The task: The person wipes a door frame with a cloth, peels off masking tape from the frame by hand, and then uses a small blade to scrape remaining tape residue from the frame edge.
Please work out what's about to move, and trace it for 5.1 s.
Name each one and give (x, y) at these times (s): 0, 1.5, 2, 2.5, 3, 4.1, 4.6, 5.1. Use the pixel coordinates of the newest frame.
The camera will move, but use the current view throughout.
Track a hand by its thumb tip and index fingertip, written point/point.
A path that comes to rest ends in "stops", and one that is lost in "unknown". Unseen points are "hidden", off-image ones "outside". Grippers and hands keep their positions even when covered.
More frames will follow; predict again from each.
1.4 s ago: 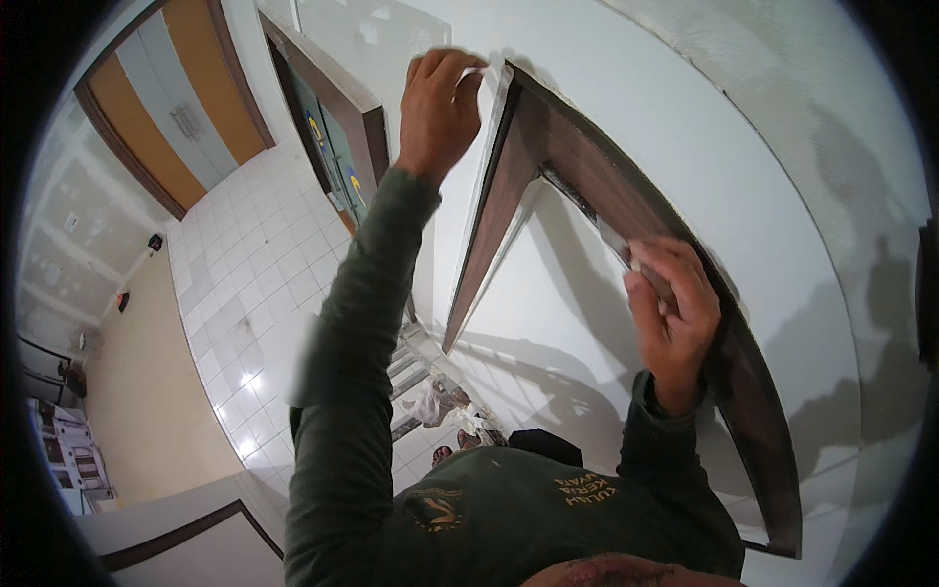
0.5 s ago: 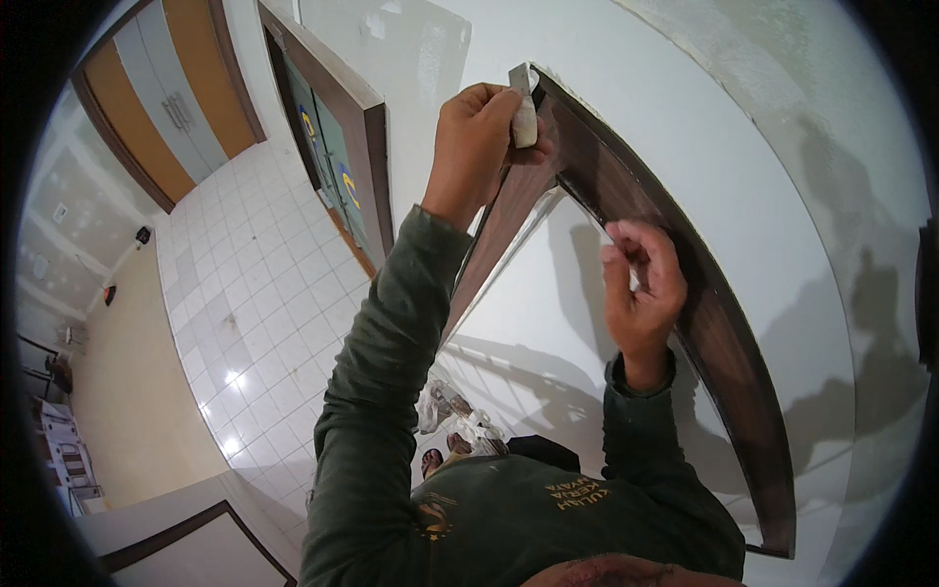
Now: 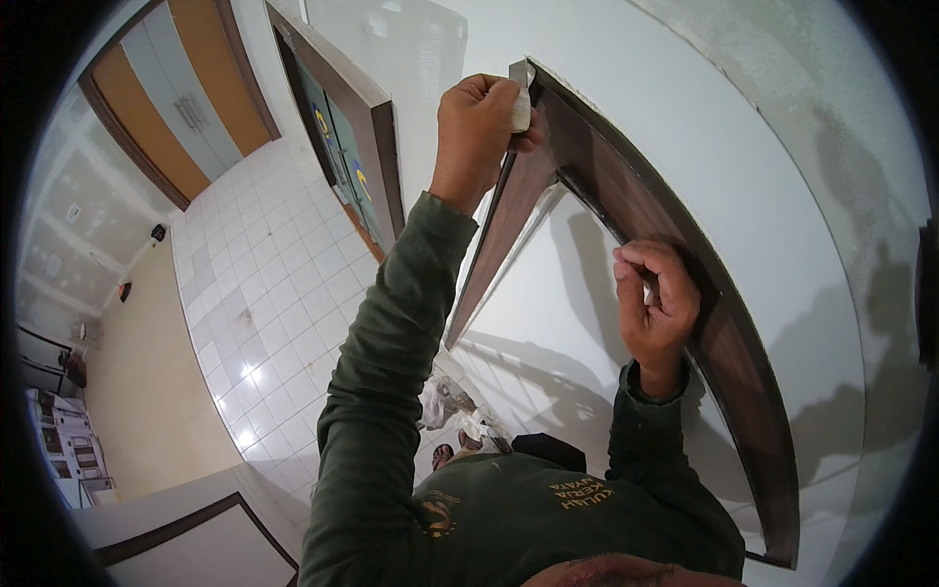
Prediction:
small blade with taped handle: (519, 97) (515, 97) (524, 100) (523, 78) (553, 219) (682, 336) stops
left hand: (511, 84)/(523, 97) (517, 82)/(519, 92) (519, 86)/(528, 96) (501, 63)/(514, 72) (546, 203)/(551, 203) (526, 56)/(509, 56) (520, 62)/(520, 71) (481, 40)/(489, 44)
right hand: (624, 263)/(628, 251) (617, 267)/(622, 258) (616, 272)/(618, 262) (611, 279)/(615, 268) (596, 277)/(608, 252) (665, 335)/(676, 323) stops

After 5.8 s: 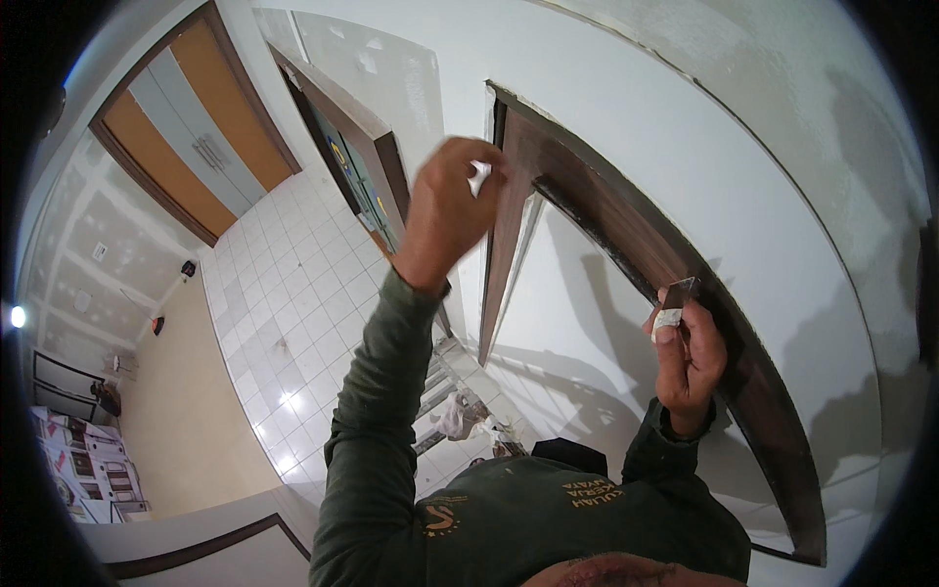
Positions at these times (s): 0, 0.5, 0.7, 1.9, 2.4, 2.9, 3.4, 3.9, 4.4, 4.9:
small blade with taped handle: (672, 310) (594, 268) (502, 167) (494, 105) (483, 120) (488, 113) (493, 105) (488, 111) (491, 117) (493, 128)
left hand: (504, 176)/(498, 163) (578, 258)/(587, 250) (499, 154)/(509, 155) (498, 101)/(491, 123) (491, 106)/(489, 124) (493, 102)/(490, 120) (494, 101)/(486, 116) (494, 101)/(487, 117) (504, 104)/(497, 118) (498, 109)/(501, 121)
right hand: (663, 324)/(661, 306) (604, 300)/(609, 278) (604, 306)/(616, 279) (592, 319)/(597, 295) (591, 321)/(597, 297) stops

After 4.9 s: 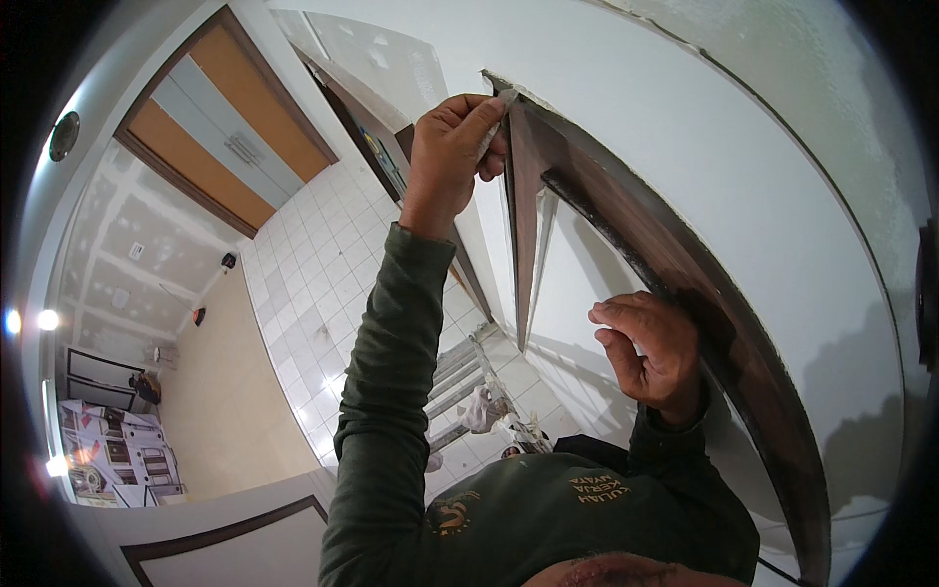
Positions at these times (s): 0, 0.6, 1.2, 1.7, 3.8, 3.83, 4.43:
small blade with taped handle: (496, 120) (508, 113) (513, 111) (470, 147) (424, 293) (426, 294) (427, 319)
left hand: (498, 101)/(505, 112) (499, 102)/(514, 113) (497, 93)/(513, 103) (492, 139)/(491, 144) (432, 297)/(434, 300) (435, 297)/(436, 301) (437, 318)/(437, 329)
right hand: (599, 331)/(602, 311) (598, 330)/(601, 313) (595, 335)/(598, 315) (598, 332)/(598, 314) (604, 404)/(597, 373) (603, 400)/(599, 368) (602, 376)/(598, 359)

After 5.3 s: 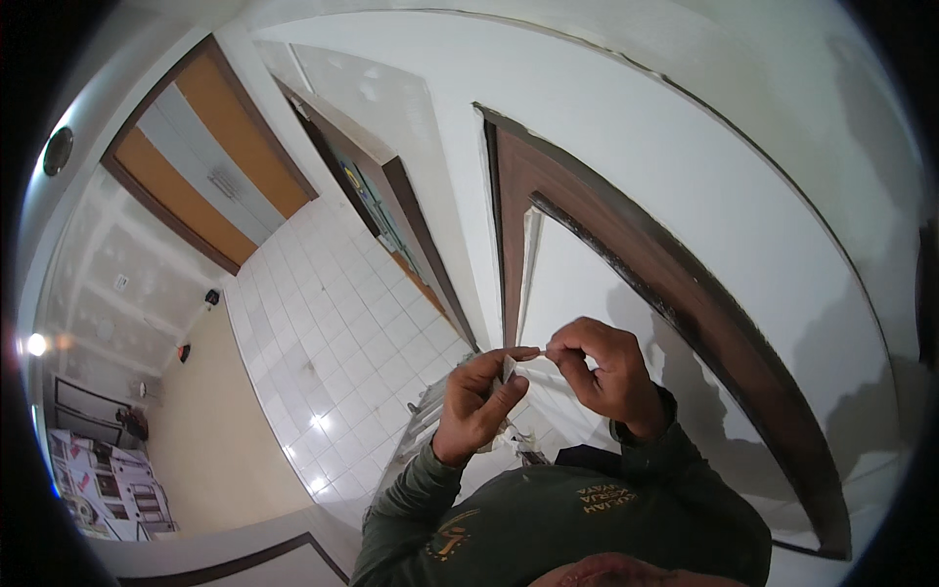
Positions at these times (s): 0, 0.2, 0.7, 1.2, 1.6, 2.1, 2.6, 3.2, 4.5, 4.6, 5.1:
small blade with taped handle: (508, 374) (504, 377) (477, 311) (502, 143) (487, 163) stops
strip of masking tape: (540, 352) (535, 354) (572, 336) (606, 348) (601, 352) stops
left hand: (525, 386)/(535, 358) (518, 385)/(525, 356) (500, 316)/(495, 293) (497, 141)/(505, 158) (497, 130)/(508, 153) (503, 132)/(511, 156) stops
right hand: (559, 349)/(559, 344) (551, 353)/(553, 348) (598, 339)/(585, 330) (626, 355)/(622, 346) (619, 359)/(618, 349) (615, 364)/(615, 353) (616, 362)/(615, 354) (613, 367)/(615, 355) (615, 366)/(616, 354) stops

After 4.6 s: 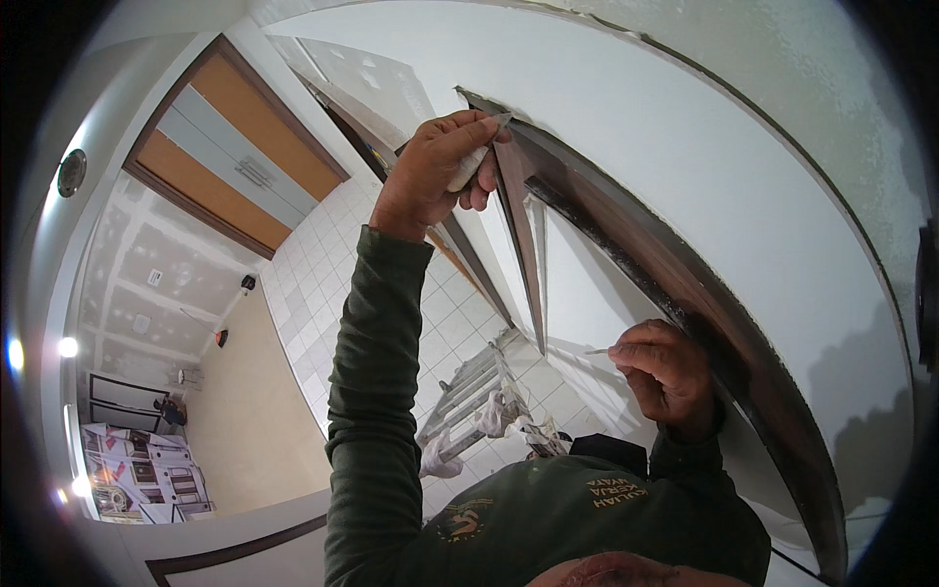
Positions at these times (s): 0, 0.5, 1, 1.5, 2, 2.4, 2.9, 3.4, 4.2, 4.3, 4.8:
small blade with taped handle: (477, 153) (477, 156) (472, 150) (482, 151) (472, 150) (480, 151) (471, 129) (509, 119) stops
left hand: (487, 118)/(506, 138) (490, 118)/(507, 143) (490, 118)/(505, 141) (491, 118)/(508, 141) (493, 120)/(503, 142) (499, 122)/(511, 145) (497, 124)/(489, 108) (504, 119)/(507, 108) stops

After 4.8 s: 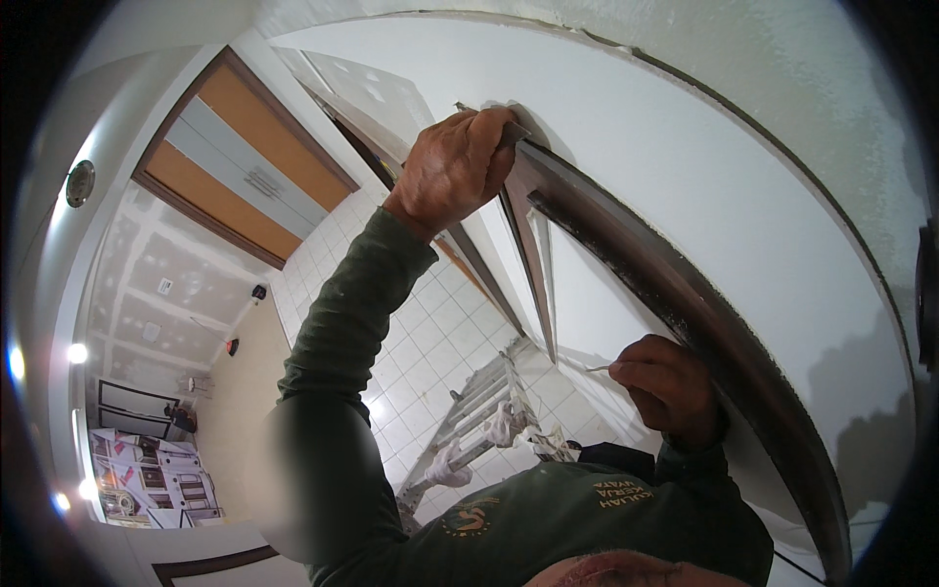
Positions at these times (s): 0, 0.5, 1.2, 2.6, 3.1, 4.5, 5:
small blade with taped handle: (514, 134) (509, 129) (498, 140) (443, 434) (455, 433) (475, 426) (515, 356)
strip of masking tape: (597, 368) (596, 369) (596, 376) (542, 422) (542, 420) hidden hidden
left hand: (508, 139)/(512, 121) (507, 133)/(507, 118) (507, 150)/(499, 135) (437, 424)/(447, 424) (452, 424)/(462, 423) (473, 420)/(483, 414) (517, 372)/(530, 340)
right hand: (619, 379)/(620, 371) (620, 378)/(620, 372) (615, 389)/(619, 376) (550, 414)/(546, 408) (546, 411)/(550, 408) (551, 393)/(545, 385) (519, 392)/(521, 377)

